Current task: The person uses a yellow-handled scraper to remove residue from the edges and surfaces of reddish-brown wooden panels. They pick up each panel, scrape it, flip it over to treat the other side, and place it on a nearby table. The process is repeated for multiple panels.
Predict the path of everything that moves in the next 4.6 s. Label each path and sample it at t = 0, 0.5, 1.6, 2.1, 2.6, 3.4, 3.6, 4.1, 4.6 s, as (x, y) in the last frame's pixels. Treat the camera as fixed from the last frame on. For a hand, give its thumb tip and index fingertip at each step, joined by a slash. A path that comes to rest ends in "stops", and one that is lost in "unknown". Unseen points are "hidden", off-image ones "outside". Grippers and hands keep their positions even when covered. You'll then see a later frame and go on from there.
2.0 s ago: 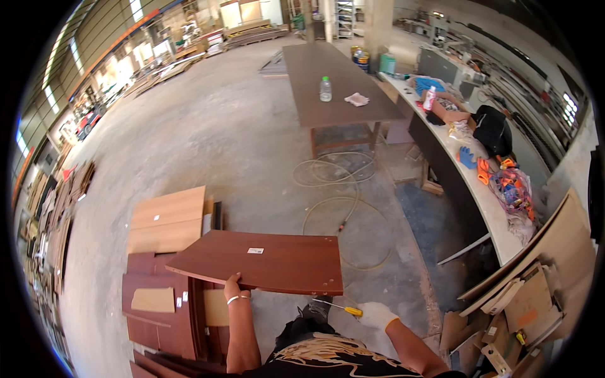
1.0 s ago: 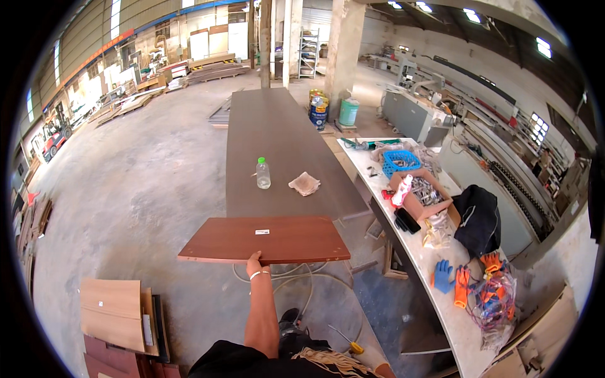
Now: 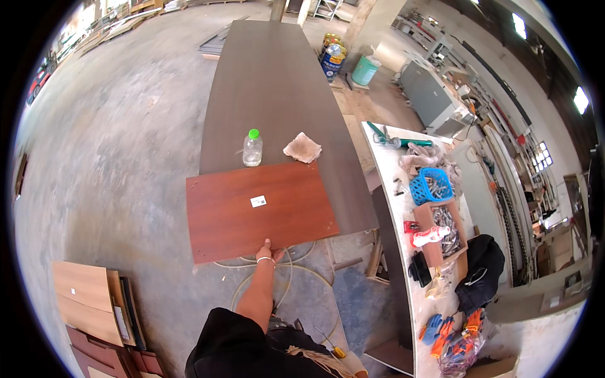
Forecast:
yellow-handled tool with metal nozzle: (337, 352) (341, 355) outside outside outside hidden hidden hidden hidden
left hand: (268, 238)/(272, 241) (275, 249)/(276, 252) outside outside outside outside outside unknown
right hand: (332, 354)/(332, 352) (335, 360)/(335, 358) outside outside outside unknown

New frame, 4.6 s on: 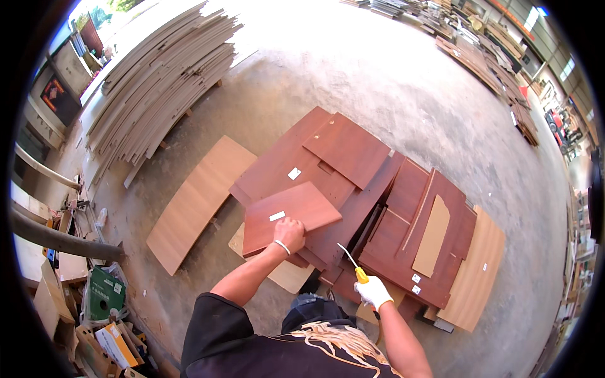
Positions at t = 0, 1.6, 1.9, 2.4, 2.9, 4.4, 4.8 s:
yellow-handled tool with metal nozzle: (360, 274) (359, 286) (348, 309) (368, 273) (335, 289) outside outside
small square reddish-brown panel: (288, 215) (285, 236) (285, 236) (286, 229) (284, 210) outside outside
left hand: (304, 236)/(299, 231) (308, 273)/(315, 256) (303, 275)/(313, 255) (306, 260)/(312, 242) (290, 228)/(294, 217) outside outside
right hand: (356, 285)/(358, 289) (349, 303)/(353, 307) (349, 315)/(352, 317) (359, 283)/(362, 289) (330, 299)/(334, 299) outside outside

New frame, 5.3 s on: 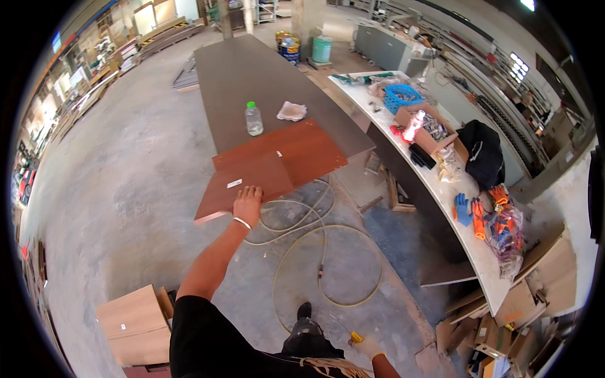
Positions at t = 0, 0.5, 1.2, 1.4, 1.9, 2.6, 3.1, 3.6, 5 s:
yellow-handled tool with metal nozzle: (355, 337) (356, 346) (341, 357) (328, 371) outside outside outside outside outside
left hand: (257, 202)/(260, 191) (276, 210)/(275, 200) outside outside outside outside outside outside unknown
right hand: (348, 343)/(353, 341) (348, 350)/(351, 351) (343, 363)/(345, 358) (335, 375)/(336, 369) outside outside outside outside outside

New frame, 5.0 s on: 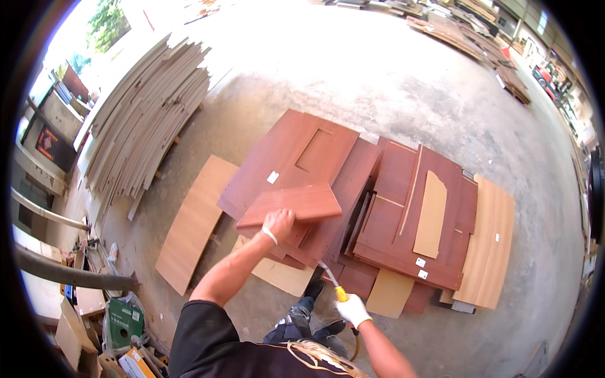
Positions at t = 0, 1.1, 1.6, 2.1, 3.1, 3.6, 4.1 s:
yellow-handled tool with metal nozzle: (340, 293) (302, 286) (319, 279) (303, 234) (279, 239) (333, 214) (349, 208)
small square reddish-brown panel: (288, 205) (264, 242) (269, 245) (267, 244) (259, 241) (248, 227) (278, 199)
left hand: (287, 224)/(287, 216) (249, 266)/(253, 266) (270, 276)/(274, 277) (264, 273)/(270, 281) (253, 261)/(253, 264) (273, 241)/(258, 230) (310, 195)/(283, 187)
right hand: (334, 302)/(338, 304) (310, 292)/(315, 294) (326, 286)/(333, 288) (310, 246)/(315, 251) (287, 247)/(296, 250) (337, 230)/(339, 233) (352, 223)/(356, 226)

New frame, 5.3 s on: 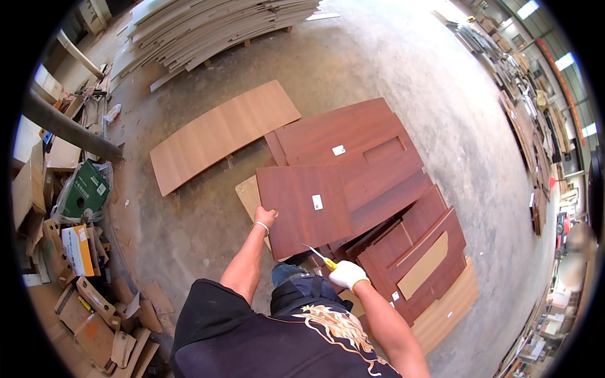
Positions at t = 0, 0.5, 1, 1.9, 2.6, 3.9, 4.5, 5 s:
yellow-handled tool with metal nozzle: (329, 264) (321, 264) (301, 225) (344, 285) (334, 322) outside outside outside
small square reddish-brown panel: (303, 208) (303, 207) (304, 208) (315, 214) (366, 262) outside outside outside
left hand: (275, 209)/(272, 207) (273, 210)/(266, 210) (278, 219)/(272, 209) (287, 236)/(290, 231) (317, 253)/(323, 249) outside outside outside
right hand: (333, 273)/(337, 275) (326, 274)/(329, 276) (310, 235)/(315, 239) (335, 294)/(336, 299) (323, 326)/(322, 327) outside outside outside

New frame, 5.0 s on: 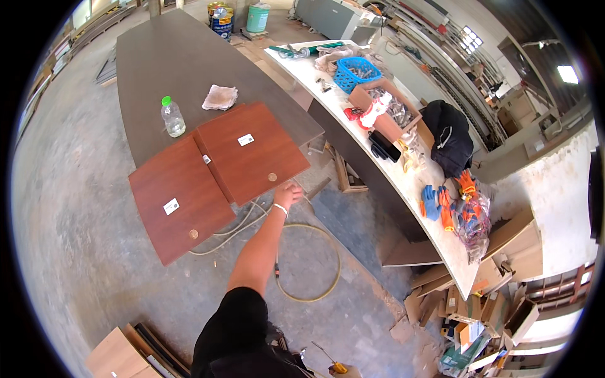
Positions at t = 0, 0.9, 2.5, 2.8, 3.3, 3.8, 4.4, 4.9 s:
yellow-handled tool with metal nozzle: (337, 367) hidden (331, 376) outside outside outside outside outside
left hand: (300, 188)/(297, 183) (258, 227)/(247, 201) outside outside outside outside outside outside
right hand: (329, 371)/(331, 370) (326, 365)/(328, 367) outside outside outside outside outside outside

